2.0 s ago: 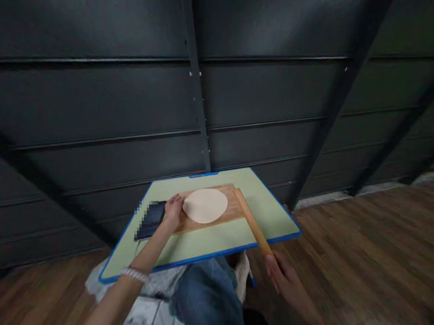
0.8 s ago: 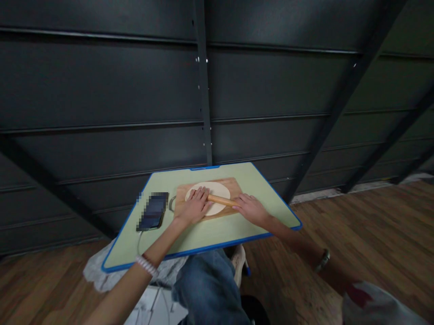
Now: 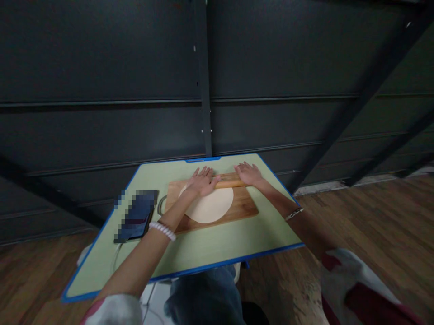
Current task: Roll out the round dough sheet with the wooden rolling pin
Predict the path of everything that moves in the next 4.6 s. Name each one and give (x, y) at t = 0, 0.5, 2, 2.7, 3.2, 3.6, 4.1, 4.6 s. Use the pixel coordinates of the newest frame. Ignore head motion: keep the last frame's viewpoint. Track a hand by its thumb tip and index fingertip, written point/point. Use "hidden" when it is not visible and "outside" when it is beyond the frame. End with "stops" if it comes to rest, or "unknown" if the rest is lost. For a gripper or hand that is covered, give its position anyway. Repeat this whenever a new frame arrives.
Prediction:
wooden rolling pin: (224, 184) (222, 180) (215, 205) (208, 209) (215, 201) (217, 190) (214, 179) (214, 178)
left hand: (219, 178)/(213, 171) (215, 168)/(209, 165) (202, 192)/(205, 189) (196, 202)/(200, 192) (200, 202)/(200, 188) (207, 186)/(201, 177) (206, 169)/(201, 176) (205, 169)/(200, 165)
right hand: (235, 168)/(235, 167) (236, 159)/(237, 162) (236, 224)/(229, 212) (229, 240)/(217, 229) (236, 213)/(230, 199) (224, 184)/(225, 174) (216, 163)/(220, 165) (218, 161)/(222, 161)

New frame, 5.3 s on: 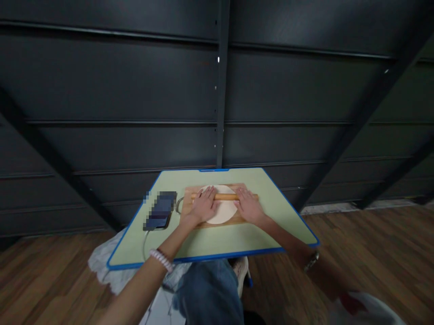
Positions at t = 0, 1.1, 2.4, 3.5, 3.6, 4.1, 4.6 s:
wooden rolling pin: (225, 197) (224, 205) (220, 193) (213, 199) (213, 199) (213, 200) (211, 203)
left hand: (218, 201)/(217, 191) (218, 219)/(208, 204) (215, 177)/(212, 173) (201, 216)/(198, 200) (201, 220)/(198, 203) (209, 239)/(204, 214) (203, 221)/(195, 202)
right hand: (235, 201)/(236, 190) (238, 202)/(234, 194) (232, 193)/(231, 186) (227, 192)/(228, 186) (226, 191)/(226, 186) (223, 191)/(222, 187) (225, 193)/(222, 191)

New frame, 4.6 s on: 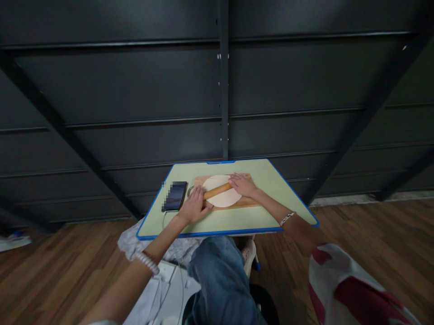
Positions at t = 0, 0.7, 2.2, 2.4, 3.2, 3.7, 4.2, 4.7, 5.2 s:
wooden rolling pin: (218, 190) (222, 192) (225, 186) (223, 183) (223, 178) (224, 183) (224, 191) (224, 190) (225, 182)
left hand: (212, 205)/(204, 189) (222, 225)/(215, 202) (213, 181)/(206, 174) (210, 171)/(206, 173) (216, 169)/(213, 171) (218, 182)/(211, 173) (216, 203)/(212, 188) (223, 192)/(223, 181) (227, 180)/(226, 175)
right hand: (231, 182)/(229, 180) (228, 181)/(225, 178) (226, 184)/(226, 176) (222, 174)/(224, 173) (222, 166)/(225, 169) (222, 177)/(227, 175) (224, 200)/(227, 188) (225, 192)/(226, 186) (228, 174)/(231, 178)

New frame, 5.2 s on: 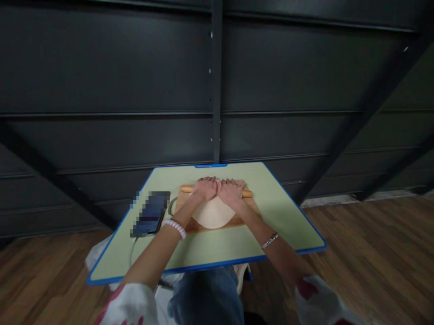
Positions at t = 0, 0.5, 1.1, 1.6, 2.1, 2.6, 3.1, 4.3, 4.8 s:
wooden rolling pin: (216, 191) (217, 186) (216, 196) (214, 207) (211, 209) (209, 217) (206, 223) (198, 209) (207, 219)
left hand: (219, 188)/(217, 182) (218, 173)/(215, 175) (214, 189)/(217, 181) (211, 213)/(214, 200) (207, 220)/(213, 207) (198, 219)/(206, 208) (194, 228)/(199, 221) (192, 213)/(183, 201) (219, 244)/(206, 222)
right hand: (220, 182)/(222, 186) (221, 174)/(222, 177) (216, 197)/(217, 191) (217, 225)/(213, 207) (224, 205)/(225, 196) (224, 222)/(218, 211) (225, 226)/(215, 217) (204, 193)/(202, 188) (218, 203)/(213, 198)

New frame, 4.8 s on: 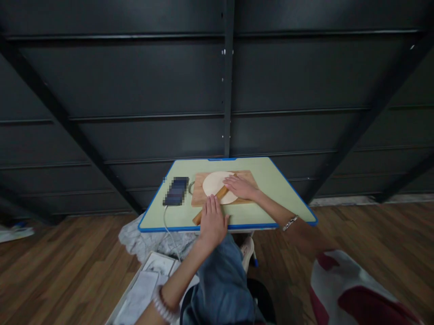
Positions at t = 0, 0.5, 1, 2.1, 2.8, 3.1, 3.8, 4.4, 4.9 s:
wooden rolling pin: (218, 197) (224, 194) (229, 190) (237, 182) (230, 183) (223, 185) (228, 182) (238, 181) (242, 181)
left hand: (227, 214)/(217, 197) (220, 202)/(218, 189) (228, 188)/(230, 180) (248, 169)/(248, 171) (235, 178)/(234, 172) (221, 179)/(223, 174) (227, 176)/(225, 169) (245, 170)/(242, 166) (247, 166)/(243, 163)
right hand: (227, 186)/(223, 183) (242, 201)/(237, 193) (231, 194)/(238, 181) (239, 186)/(240, 178) (227, 192)/(231, 179) (219, 196)/(222, 183) (225, 191)/(231, 178) (237, 185)/(239, 175) (240, 183)/(239, 176)

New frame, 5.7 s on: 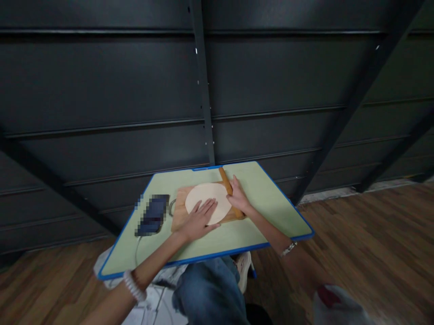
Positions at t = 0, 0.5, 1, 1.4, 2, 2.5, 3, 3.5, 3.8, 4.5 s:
wooden rolling pin: (232, 190) (234, 188) (251, 191) (256, 201) (258, 206) (251, 206) (252, 209) (250, 205) (248, 206) (241, 200)
round dough sheet: (208, 203) (210, 200) (210, 193) (216, 176) (212, 190) (210, 201) (208, 202) (209, 202) (208, 204) (207, 211)
left hand: (220, 227)/(219, 204) (214, 218)/(219, 205) (212, 194)/(215, 195) (221, 154)/(220, 163) unknown

